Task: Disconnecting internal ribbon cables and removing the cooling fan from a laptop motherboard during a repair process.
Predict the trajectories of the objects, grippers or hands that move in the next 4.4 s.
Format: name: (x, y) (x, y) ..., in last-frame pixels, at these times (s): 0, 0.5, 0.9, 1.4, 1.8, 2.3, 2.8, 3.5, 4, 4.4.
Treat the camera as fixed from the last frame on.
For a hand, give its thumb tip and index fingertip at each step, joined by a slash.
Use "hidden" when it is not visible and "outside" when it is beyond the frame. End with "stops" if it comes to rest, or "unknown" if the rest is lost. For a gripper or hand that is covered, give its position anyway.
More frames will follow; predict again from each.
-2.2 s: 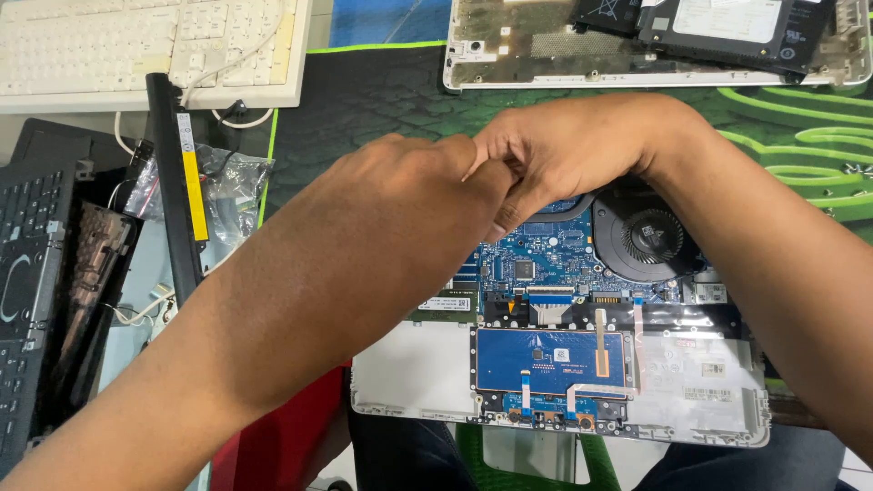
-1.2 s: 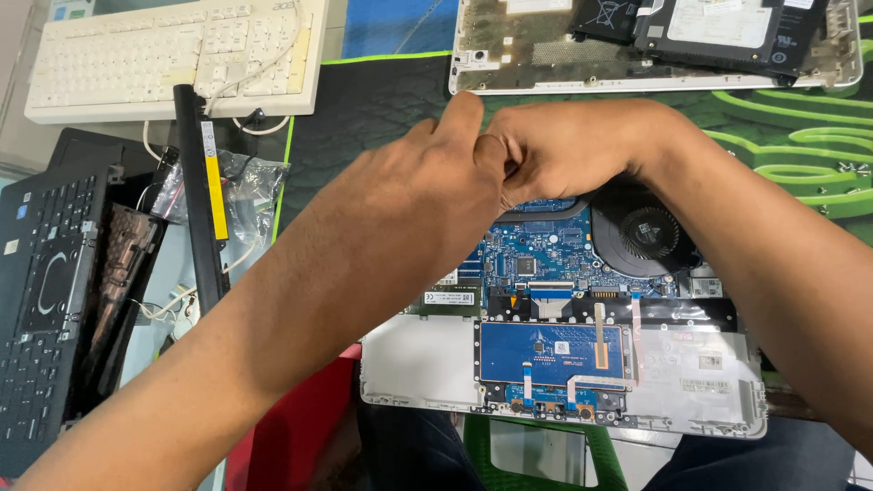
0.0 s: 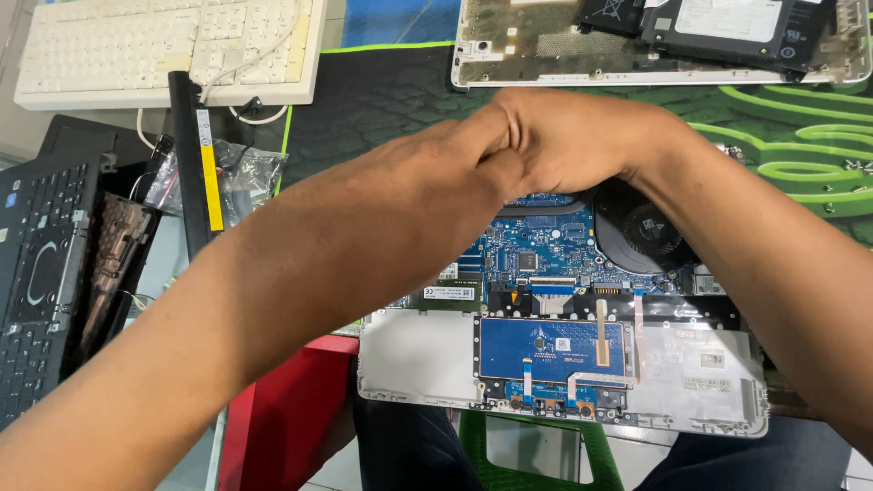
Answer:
left hand: (476, 210)/(516, 145) (438, 196)/(436, 219) (478, 199)/(531, 150) (431, 182)/(475, 186) (452, 205)/(487, 209) (449, 178)/(469, 193) (501, 152)/(489, 133) (449, 185)/(440, 225) (439, 173)/(454, 190) (409, 172)/(431, 170)
right hand: (472, 211)/(463, 206) (472, 209)/(499, 206) (490, 206)/(482, 207) (490, 199)/(503, 212) (544, 178)/(556, 164) (511, 204)/(522, 190) (502, 193)/(498, 195) (517, 192)/(534, 177) (497, 218)/(503, 196) (482, 223)/(476, 210)

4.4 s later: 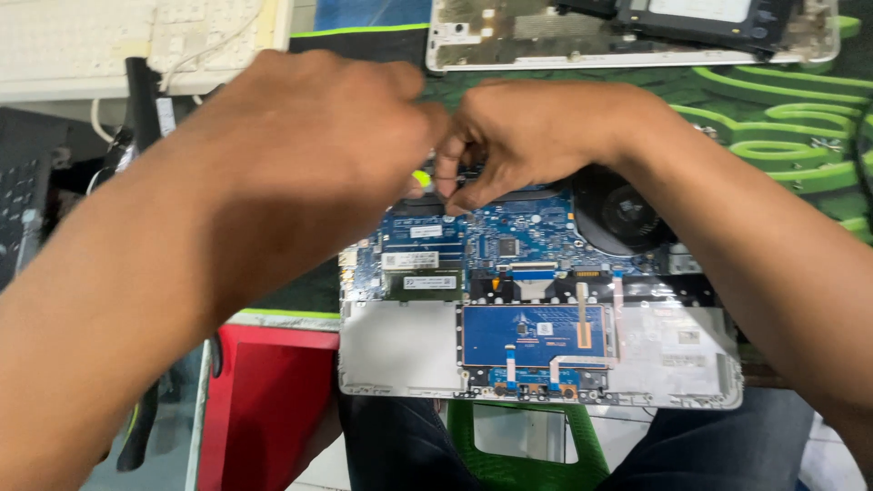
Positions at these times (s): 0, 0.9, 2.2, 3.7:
lime-green screwdriver: (423, 179) (442, 209) hidden hidden
left hand: (381, 162)/(404, 160) (411, 233)/(357, 230) (526, 221)/(555, 269) (571, 241)/(576, 217)
right hand: (458, 213)/(452, 199) (819, 109)/(808, 133) (859, 138)/(752, 107) (568, 268)/(608, 254)

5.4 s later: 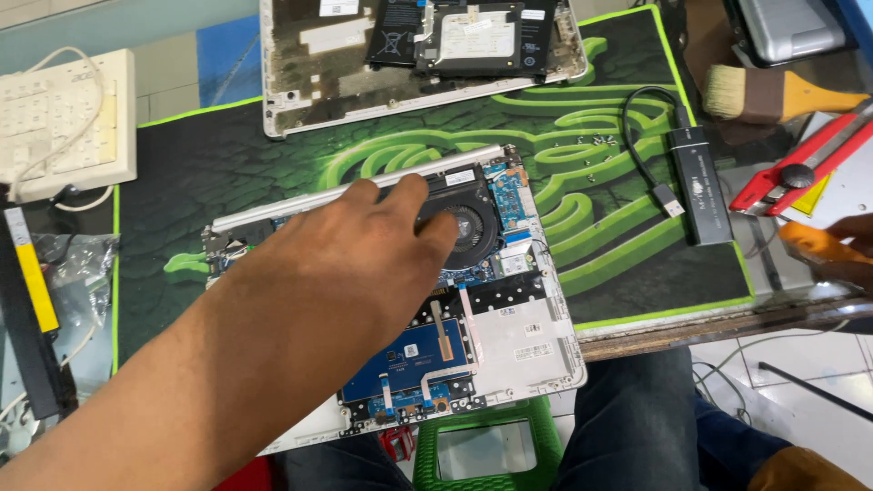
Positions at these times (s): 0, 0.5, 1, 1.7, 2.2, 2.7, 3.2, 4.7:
lime-green screwdriver: hidden hidden hidden hidden (370, 240) (395, 209) (509, 296) (512, 275)
orange-handled screwdriver: (813, 245) (736, 99) (648, 72) stops
left hand: (350, 269)/(408, 270) (367, 253)/(409, 266) (389, 266)/(465, 212) (375, 270)/(429, 238) (358, 249)/(385, 228) (325, 252)/(362, 203) (452, 302)/(459, 300) (462, 284)/(470, 286)
right hand: (812, 271)/(817, 233) (714, 62)/(743, 40) (582, 142)/(584, 104) (446, 250)/(424, 277) (463, 281)/(427, 234) (509, 172)/(501, 170) (593, 146)/(575, 155) (551, 220)/(511, 146)

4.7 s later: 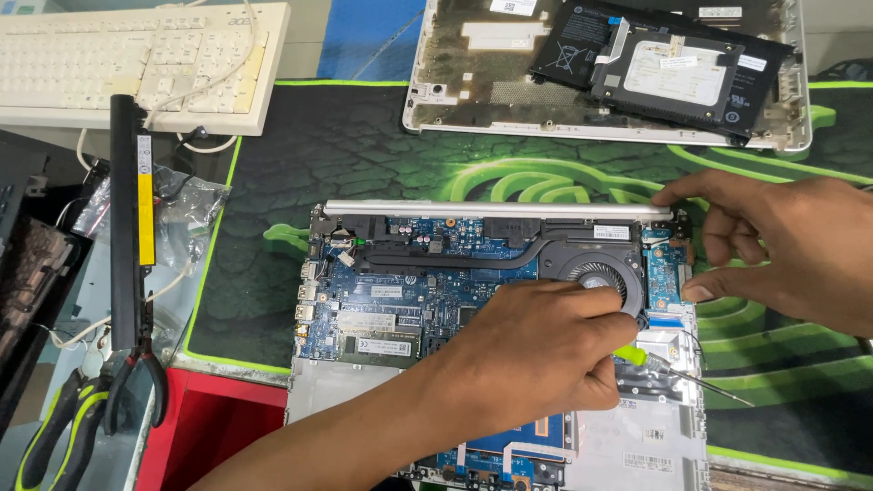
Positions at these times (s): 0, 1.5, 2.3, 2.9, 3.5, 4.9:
lime-green screwdriver: (652, 361) hidden hidden hidden hidden (650, 193)
left hand: (583, 349)/(593, 356) (621, 247)/(630, 237) (606, 237)/(652, 292) (651, 227)/(668, 236) (705, 224)/(729, 236) (542, 196)/(585, 212)
right hand: (686, 296)/(661, 200) (686, 237)/(639, 201) (722, 243)/(725, 254) (699, 240)/(706, 243) (726, 234)/(736, 240) (708, 217)/(710, 213)

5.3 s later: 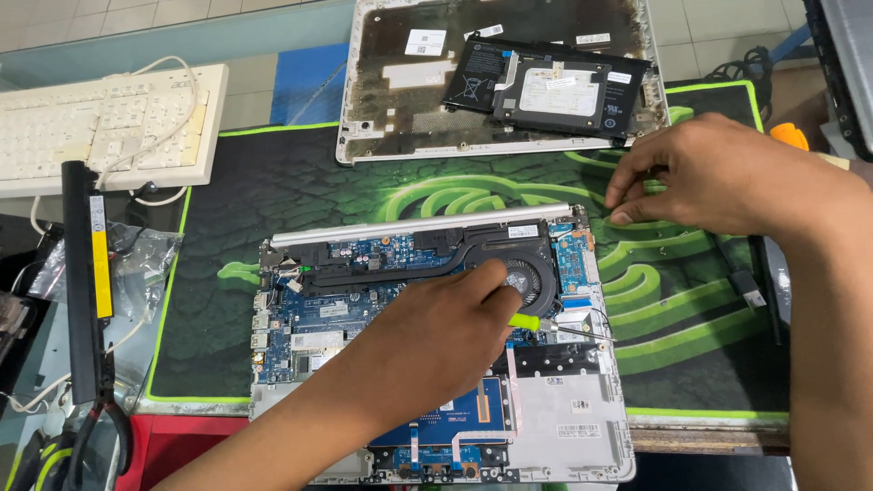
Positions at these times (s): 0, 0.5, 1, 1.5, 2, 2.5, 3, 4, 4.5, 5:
lime-green screwdriver: (540, 325) (553, 303) (554, 272) (406, 174) (392, 166) (432, 265) (406, 252) (306, 208) (281, 228) (267, 240)
black laptop cooling fan: (520, 280) (542, 277) (536, 267) (456, 239) (513, 164) (528, 181) (517, 170) (585, 167) (579, 166) (573, 165)
black heatsink with heat pipe: (426, 273) (426, 273) (426, 273) (426, 273) (426, 273) (437, 262) (426, 230) (331, 206) stops
left hand: (504, 328)/(493, 325) (495, 329)/(497, 310) (502, 333)/(496, 303) (403, 267)/(445, 242) (410, 214)/(421, 214) (435, 280)/(428, 270) (373, 269)/(397, 244) (311, 217)/(307, 211) (302, 256)/(298, 222) (282, 255)/(296, 236)
right hand: (622, 219)/(619, 210) (587, 176)/(599, 169) (564, 228)/(569, 211) (549, 258)/(518, 194) (539, 179)/(560, 151) (548, 195)/(540, 182) (559, 204)/(532, 179) (629, 178)/(604, 163) (541, 221)/(526, 177) (504, 240)/(496, 213)

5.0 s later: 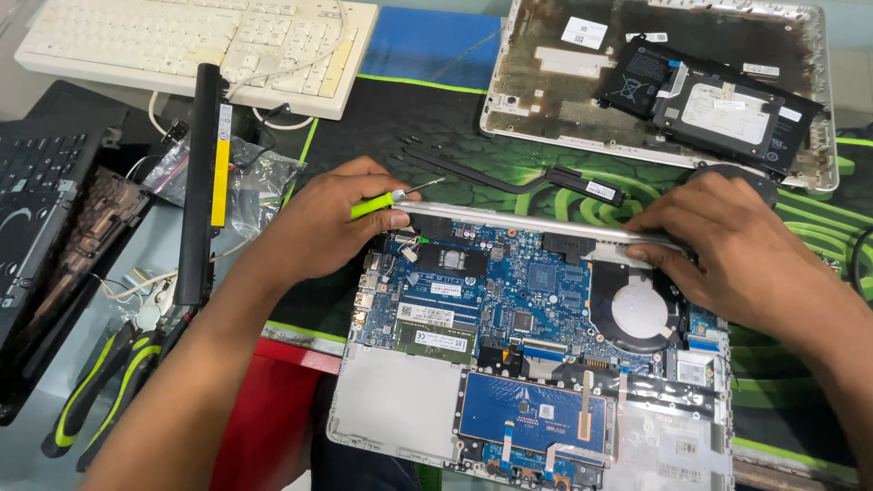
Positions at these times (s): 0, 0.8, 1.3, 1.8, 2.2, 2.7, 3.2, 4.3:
lime-green screwdriver: (391, 198) (342, 161) (335, 208) hidden hidden hidden hidden hidden
left hand: (405, 217)/(417, 201) (309, 184)/(312, 157) (292, 183)/(300, 210) (332, 196)/(344, 199) (327, 209)/(351, 224) (332, 202)/(384, 180) (330, 180)/(356, 196) (338, 172)/(360, 170)
right hand: (633, 259)/(630, 230) (615, 246)/(610, 209) (422, 227)/(409, 203) (386, 230)/(375, 218) (401, 217)/(424, 220) (376, 209)/(382, 219) (416, 216)/(426, 215) (400, 219)/(422, 226)

